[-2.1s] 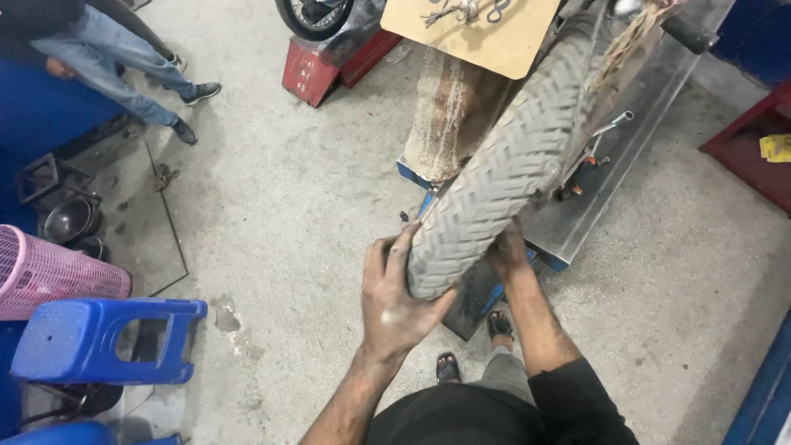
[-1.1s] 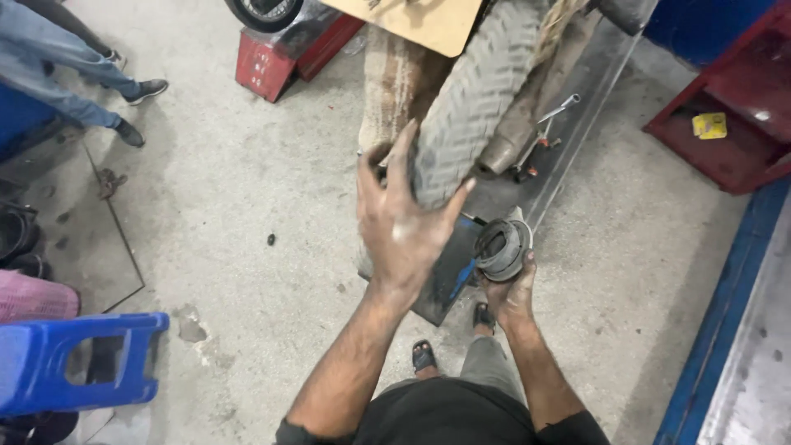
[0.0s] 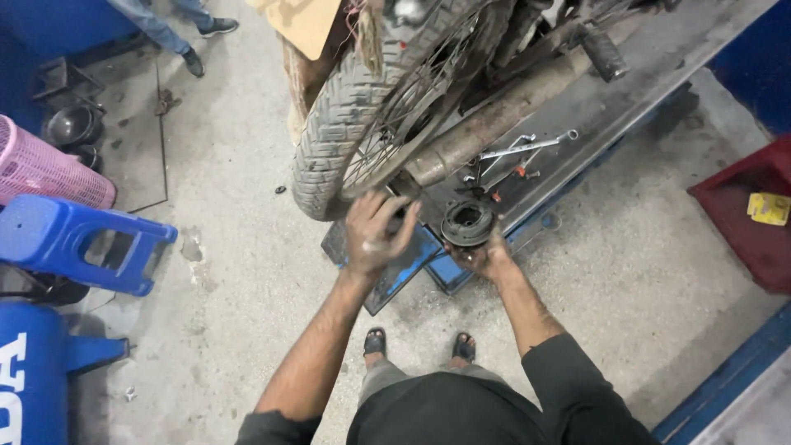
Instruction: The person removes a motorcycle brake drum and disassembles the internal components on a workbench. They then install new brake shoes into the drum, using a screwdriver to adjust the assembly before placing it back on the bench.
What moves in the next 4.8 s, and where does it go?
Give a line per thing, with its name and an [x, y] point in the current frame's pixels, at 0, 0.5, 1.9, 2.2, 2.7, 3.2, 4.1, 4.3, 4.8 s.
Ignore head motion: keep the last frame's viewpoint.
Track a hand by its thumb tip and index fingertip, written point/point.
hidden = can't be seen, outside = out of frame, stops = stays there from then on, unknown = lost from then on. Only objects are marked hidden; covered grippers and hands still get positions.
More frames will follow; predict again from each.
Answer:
round metal brake drum plate: [467, 225] [474, 222] [461, 214] [469, 214] [455, 213] [459, 204] [481, 216] [486, 220] [467, 231]
curved brake shoes: [466, 219] [475, 217] [466, 209] [472, 210] [466, 211] [470, 199] [493, 210] [499, 214] [473, 230]
black rubber damper: [395, 222] [423, 250] [408, 258] [414, 255] hidden hidden hidden hidden hidden
left hand: [415, 206]/[409, 202] [438, 244]/[433, 237] [405, 237]/[414, 246] [418, 231]/[420, 241] [458, 211]/[448, 208] [481, 206]/[456, 193] [497, 223]/[492, 212] [501, 225]/[496, 214] [456, 227]/[460, 226]
right hand: [495, 213]/[464, 229] [498, 217]/[495, 238] [443, 226]/[463, 223] [459, 223]/[471, 220] [462, 221]/[461, 214] [469, 219]/[469, 219] [491, 223]/[495, 222] [495, 223]/[501, 225] [491, 221]/[496, 206]

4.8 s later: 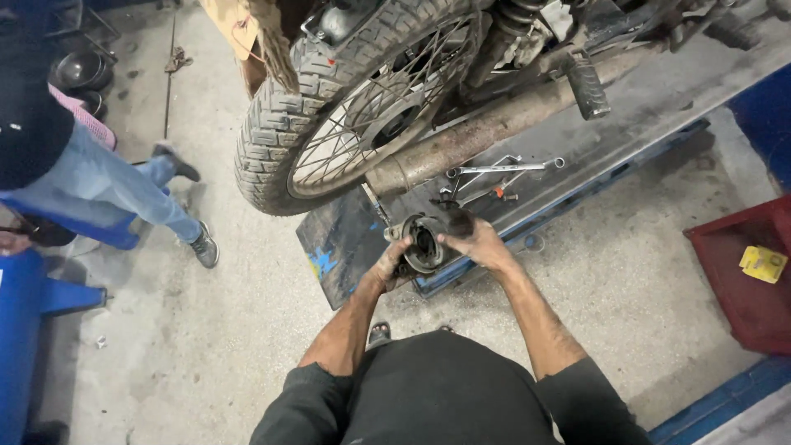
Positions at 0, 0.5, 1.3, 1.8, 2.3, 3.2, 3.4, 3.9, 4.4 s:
round metal brake drum plate: [421, 244] [419, 242] [405, 238] [406, 237] [417, 234] [438, 223] [431, 241] [418, 240] [431, 236]
curved brake shoes: [428, 244] [410, 226] [427, 207] [432, 179] [462, 183] [468, 181] stops
left hand: [413, 237]/[421, 236] [410, 237]/[417, 236] [393, 225]/[408, 234] [394, 222]/[407, 230] [391, 213]/[413, 225] [410, 207]/[417, 212] [437, 224]/[420, 226] [407, 224]/[401, 235] [409, 222]/[418, 242]
right hand: [440, 239]/[452, 224] [426, 246]/[442, 230] [442, 240]/[449, 230] [445, 219]/[451, 216] [477, 204]/[482, 202] [469, 216]/[460, 220] [450, 217]/[452, 227] [442, 262]/[445, 255] [452, 217]/[435, 233]

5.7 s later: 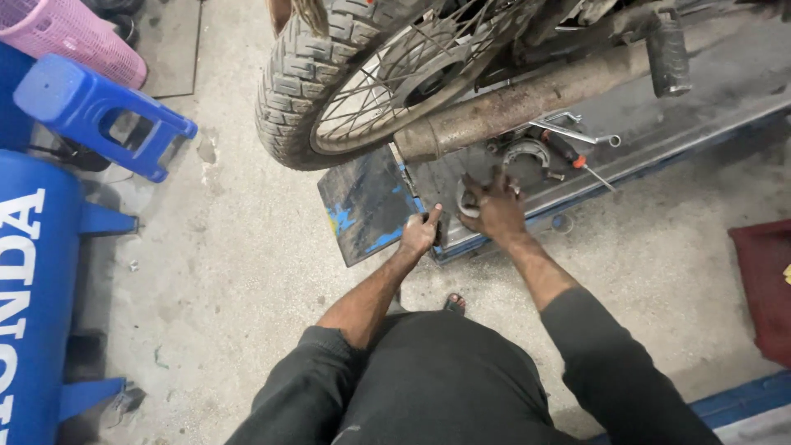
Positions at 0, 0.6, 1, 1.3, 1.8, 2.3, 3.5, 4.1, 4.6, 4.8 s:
round metal brake drum plate: [480, 200] [476, 199] [461, 199] [460, 199] [464, 198] [464, 198] [464, 198] hidden hidden hidden
black rubber damper: [426, 219] [425, 216] [438, 201] [434, 201] [437, 210] [445, 212] [338, 190] [255, 166] [269, 148] [291, 147]
black rubber damper: hidden hidden hidden hidden [502, 195] [515, 179] [369, 198] [291, 157] [315, 147] [343, 160]
left hand: [439, 206]/[436, 228] [438, 210]/[434, 212] [474, 206]/[449, 190] [456, 200]/[438, 188] [455, 211]/[446, 209] [455, 213]/[449, 213] [348, 180]/[354, 184] [260, 160]/[267, 164] [273, 145]/[275, 147] [293, 146]/[295, 147]
right hand: [459, 218]/[463, 177] [456, 212]/[465, 179] [479, 167]/[467, 179] [477, 187]/[478, 192] [490, 205]/[498, 197] [506, 187]/[505, 181] [366, 191]/[370, 194] [278, 154]/[287, 154] [304, 145]/[316, 147] [337, 156]/[344, 158]

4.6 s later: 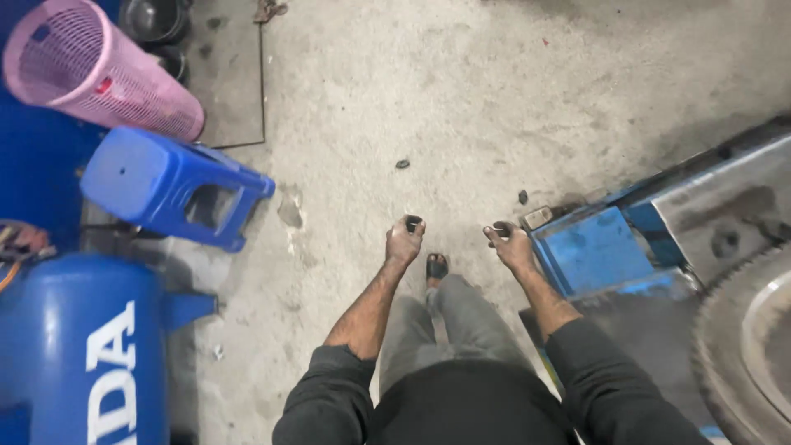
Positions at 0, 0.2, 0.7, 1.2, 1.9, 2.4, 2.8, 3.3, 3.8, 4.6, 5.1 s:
black rubber damper: [403, 163] [403, 163] [436, 120] [454, 128] [496, 137] [685, 138] outside outside hidden hidden hidden
black rubber damper: [523, 197] [523, 197] [523, 197] [523, 197] [499, 148] [684, 184] outside outside outside outside outside
black rubber damper: [413, 224] [409, 192] hidden hidden hidden hidden hidden hidden hidden [719, 192] outside
black rubber damper: [501, 230] [489, 209] [483, 167] [476, 159] [504, 162] hidden hidden hidden hidden hidden hidden
left hand: [422, 222]/[419, 220] [416, 192]/[413, 190] [440, 138]/[442, 126] [452, 137]/[456, 134] [496, 151]/[502, 149] [660, 192]/[658, 188] outside outside outside [725, 205]/[712, 203] outside/[788, 279]
right hand: [486, 229]/[495, 225] [481, 204]/[487, 204] [478, 166]/[481, 165] [471, 157]/[475, 154] [501, 159]/[512, 151] [665, 188]/[669, 198] [790, 275]/outside outside outside [725, 213]/[743, 218] outside

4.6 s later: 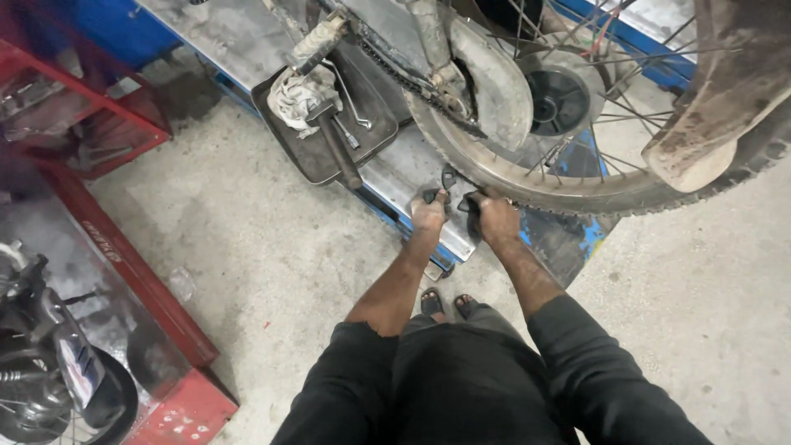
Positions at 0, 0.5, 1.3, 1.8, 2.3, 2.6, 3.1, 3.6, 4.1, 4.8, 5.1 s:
black rubber damper: [471, 204] [565, 163] [582, 144] [543, 181] [587, 146] [575, 119] [572, 113] [574, 134] [503, 211] [511, 195] [534, 168]
black rubber damper: [431, 195] [491, 167] hidden hidden [518, 160] [505, 163] [491, 163] [441, 178] [445, 179] [474, 177] [487, 156]
left hand: [440, 189]/[440, 195] [513, 157]/[503, 164] [547, 114]/[511, 140] [526, 185]/[521, 171] [517, 153]/[505, 158] [520, 151]/[517, 151] [506, 152]/[499, 153] [458, 166]/[453, 175] [463, 184]/[430, 168] [510, 171]/[497, 167] [525, 147]/[516, 154]
right hand: [473, 217]/[469, 202] [556, 145]/[566, 136] [569, 119]/[581, 127] [526, 173]/[546, 164] [570, 132]/[595, 120] [552, 94]/[580, 96] [559, 85]/[580, 87] [564, 108]/[575, 123] [493, 200]/[504, 203] [500, 188]/[511, 181] [529, 150]/[534, 144]

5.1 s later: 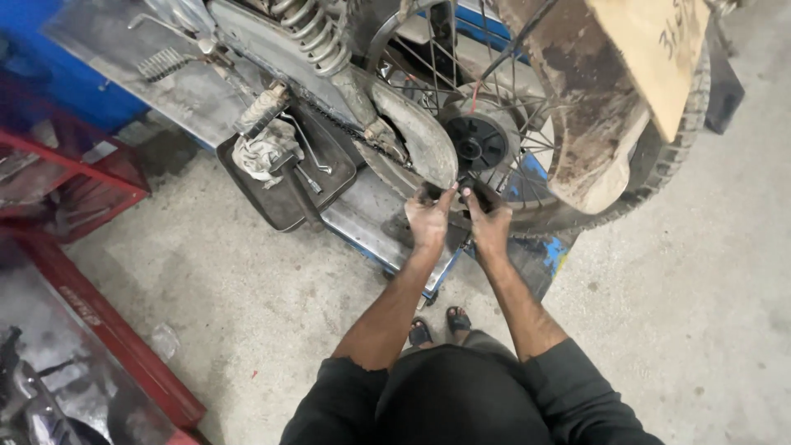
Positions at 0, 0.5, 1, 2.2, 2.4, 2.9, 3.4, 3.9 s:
black rubber damper: [482, 198] hidden hidden hidden hidden hidden hidden [511, 253]
black rubber damper: [430, 194] hidden hidden hidden hidden hidden hidden [486, 251]
left hand: [463, 183]/[456, 190] [451, 183]/[444, 182] [451, 185]/[442, 172] [440, 186]/[441, 168] [435, 181]/[441, 167] [436, 181]/[443, 164] [441, 194]/[438, 177] [504, 242]/[490, 252]
right hand: [466, 185]/[473, 179] [450, 172]/[456, 165] [445, 165]/[452, 164] [457, 155]/[466, 164] [455, 154]/[464, 163] [454, 154]/[456, 164] [448, 179]/[457, 176] [499, 237]/[508, 254]

